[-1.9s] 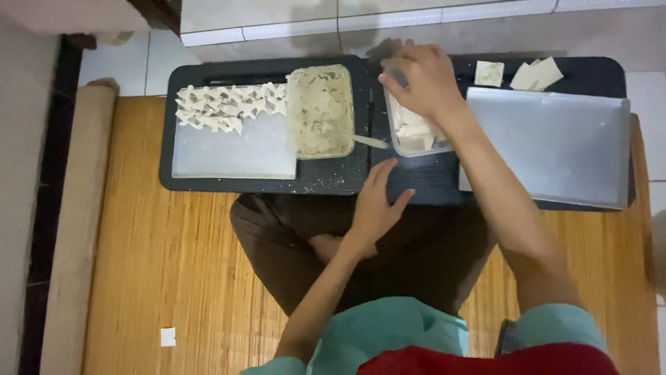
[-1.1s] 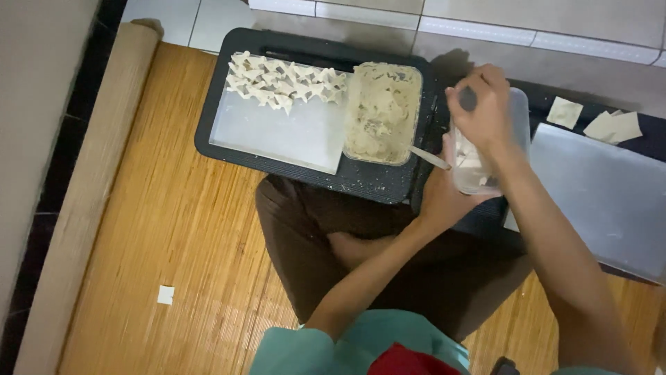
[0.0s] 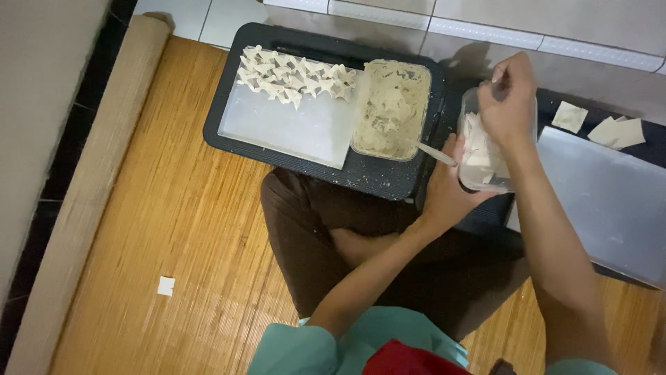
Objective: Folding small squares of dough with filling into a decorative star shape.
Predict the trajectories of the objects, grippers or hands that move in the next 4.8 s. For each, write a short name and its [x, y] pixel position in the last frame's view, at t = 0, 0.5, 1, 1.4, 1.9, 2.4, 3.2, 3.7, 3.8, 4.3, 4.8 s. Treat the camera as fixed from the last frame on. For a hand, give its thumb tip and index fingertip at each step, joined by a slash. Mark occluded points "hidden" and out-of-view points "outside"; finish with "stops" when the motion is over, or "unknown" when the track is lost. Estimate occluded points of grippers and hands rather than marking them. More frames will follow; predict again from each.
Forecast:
clear plastic lid: [502, 136] [508, 140] [551, 159] [601, 189] [616, 202] stops
thin stack of dough squares: hidden hidden hidden hidden hidden hidden hidden hidden hidden [523, 116] [475, 239]
left hand: [499, 195]/[460, 135] [500, 196]/[472, 141] [494, 188]/[476, 142] [488, 183]/[471, 140] [474, 175]/[460, 140] [471, 179]/[460, 141] [473, 179]/[462, 140] [476, 178]/[467, 139] [476, 179]/[466, 139] [477, 177]/[464, 138] [484, 242]/[467, 195]
right hand: [491, 85]/[498, 84] [506, 83]/[515, 86] [576, 84]/[580, 108] outside [559, 217]/[563, 225] [496, 141]/[506, 142] [494, 135]/[492, 129] [508, 129]/[499, 132] [513, 127]/[504, 137] [539, 121]/[538, 120] [489, 252]/[491, 238]

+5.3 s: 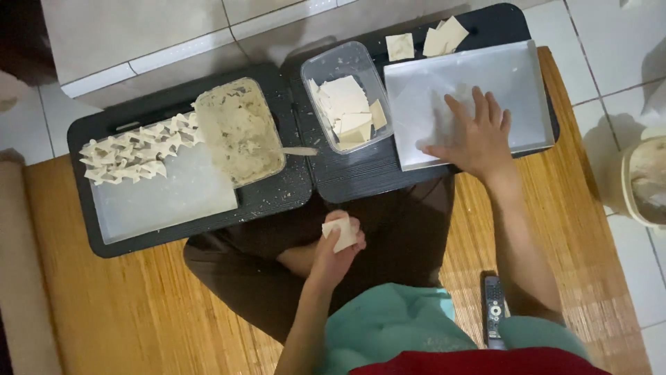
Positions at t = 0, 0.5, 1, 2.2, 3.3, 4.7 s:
clear plastic lid: [458, 112] [453, 112] [447, 97] [329, 94] [343, 88] [337, 86]
thin stack of dough squares: [339, 233] [337, 240] [334, 240] [324, 168] [322, 152] [321, 150]
left hand: [339, 226]/[344, 214] [342, 235]/[348, 221] [338, 235]/[346, 224] [341, 158]/[332, 149] [343, 140]/[330, 133] [339, 140]/[326, 119]
right hand: [421, 151]/[445, 97] [432, 151]/[440, 124] [495, 81]/[488, 76] [354, 95]/[351, 73] [377, 88]/[374, 72] [299, 73]/[294, 51]

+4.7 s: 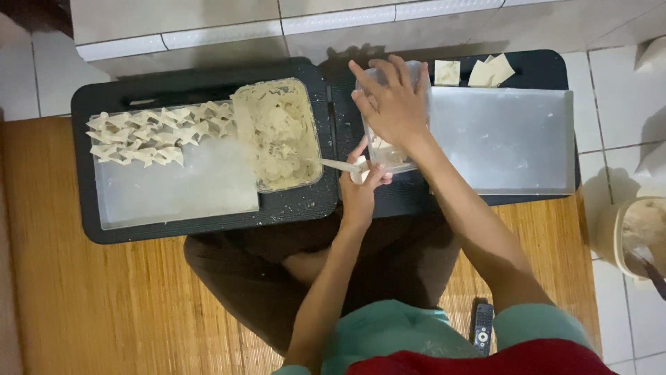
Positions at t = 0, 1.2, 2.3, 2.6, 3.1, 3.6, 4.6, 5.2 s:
thin stack of dough squares: [359, 170] [341, 143] [335, 128] [334, 127] [339, 172] [340, 172] [335, 168] [405, 180]
left hand: [382, 165]/[367, 139] [368, 138]/[349, 118] [354, 115]/[350, 109] [354, 116]/[349, 109] [370, 165]/[350, 151] [375, 170]/[359, 158] [371, 169]/[355, 155] [437, 180]/[427, 147]
right hand: [356, 90]/[351, 65] [424, 99]/[427, 100] [402, 62]/[410, 84] [403, 66]/[401, 74] [421, 106]/[421, 80] [425, 122]/[424, 100] [429, 113]/[418, 108] [466, 146]/[455, 134]

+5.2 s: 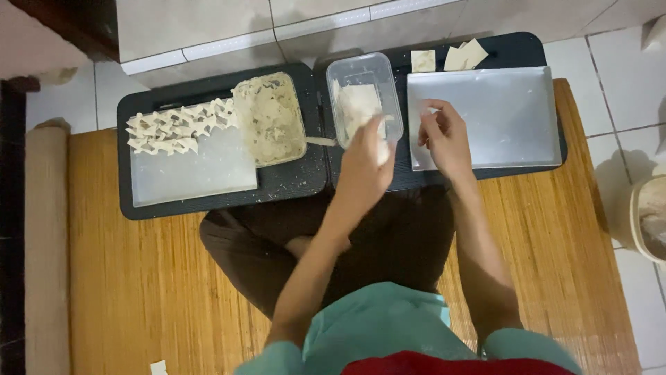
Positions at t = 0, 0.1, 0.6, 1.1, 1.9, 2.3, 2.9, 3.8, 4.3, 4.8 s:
thin stack of dough squares: [382, 152] [388, 114] [364, 103] [369, 96] [373, 96] [368, 99] stops
single dough square: hidden hidden hidden hidden hidden [294, 183] [252, 198] [248, 185] [254, 181] [255, 180]
metal fork: [311, 140] [311, 140] [311, 140] [311, 140] [311, 140] [311, 140] [311, 141] [285, 107] [291, 111] [293, 117]
left hand: [394, 139]/[387, 112] [390, 122]/[386, 78] [308, 193]/[291, 170] [291, 232]/[287, 220] [271, 211]/[273, 198] [262, 192]/[295, 181] [248, 196]/[255, 181] [245, 185]/[251, 169] [250, 179]/[256, 163] [252, 179]/[257, 164]
right hand: [425, 111]/[418, 104] [425, 115]/[419, 108] [372, 113]/[381, 100] [357, 113]/[366, 100] [358, 95]/[364, 72] [306, 186]/[302, 190] [308, 157]/[303, 138] [285, 103]/[289, 109] [286, 103]/[292, 108] [290, 106]/[292, 110]

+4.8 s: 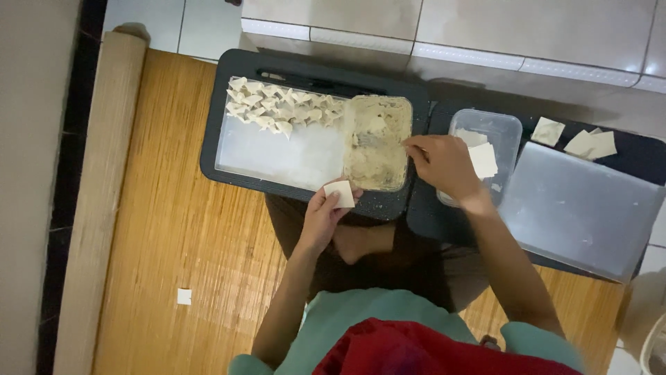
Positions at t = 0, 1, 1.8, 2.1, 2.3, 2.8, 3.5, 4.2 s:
single dough square: [339, 194] [354, 177] [333, 169] [349, 174] [354, 171] [345, 169] [326, 180] [339, 182]
metal fork: [396, 144] [397, 188] [403, 191] [404, 182] [404, 179] [395, 183] [405, 158] [400, 151]
left hand: [338, 193]/[345, 176] [343, 174]/[355, 152] [323, 174]/[320, 145] [329, 176]/[326, 163] [337, 178]/[330, 157] [334, 180]/[330, 159] [315, 187]/[310, 167] [329, 186]/[329, 167]
right hand: [407, 145]/[404, 146] [430, 200]/[417, 194] [438, 205]/[428, 204] [438, 194]/[421, 191] [440, 189]/[423, 186] [431, 196]/[415, 190] [421, 166]/[420, 166] [411, 155]/[411, 158]

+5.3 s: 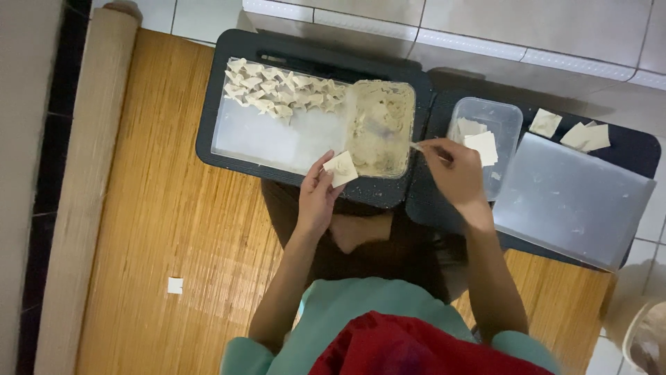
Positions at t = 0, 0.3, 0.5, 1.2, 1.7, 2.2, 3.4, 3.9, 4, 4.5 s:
single dough square: [340, 169] [347, 163] [349, 158] [328, 151] [338, 165] [340, 162] [349, 156] [349, 159] [349, 160] [334, 153]
metal fork: [405, 142] [404, 152] [396, 168] [425, 153] [403, 137] [397, 139] [393, 156] [398, 161] [404, 161] [408, 157]
left hand: [330, 173]/[330, 153] [334, 169]/[332, 147] [337, 165]/[332, 141] [316, 157]/[313, 137] [327, 169]/[325, 150] [328, 167]/[329, 147] [332, 164]/[331, 144] [335, 162]/[336, 138] [336, 163]/[336, 140] [332, 166]/[319, 140]
right hand: [430, 147]/[421, 145] [440, 162]/[428, 156] [434, 179]/[420, 174] [453, 170]/[443, 162] [417, 145]/[415, 147] [411, 145]/[406, 146] [426, 162]/[411, 159] [434, 161]/[421, 159] [438, 160]/[427, 159] [443, 163]/[429, 157]

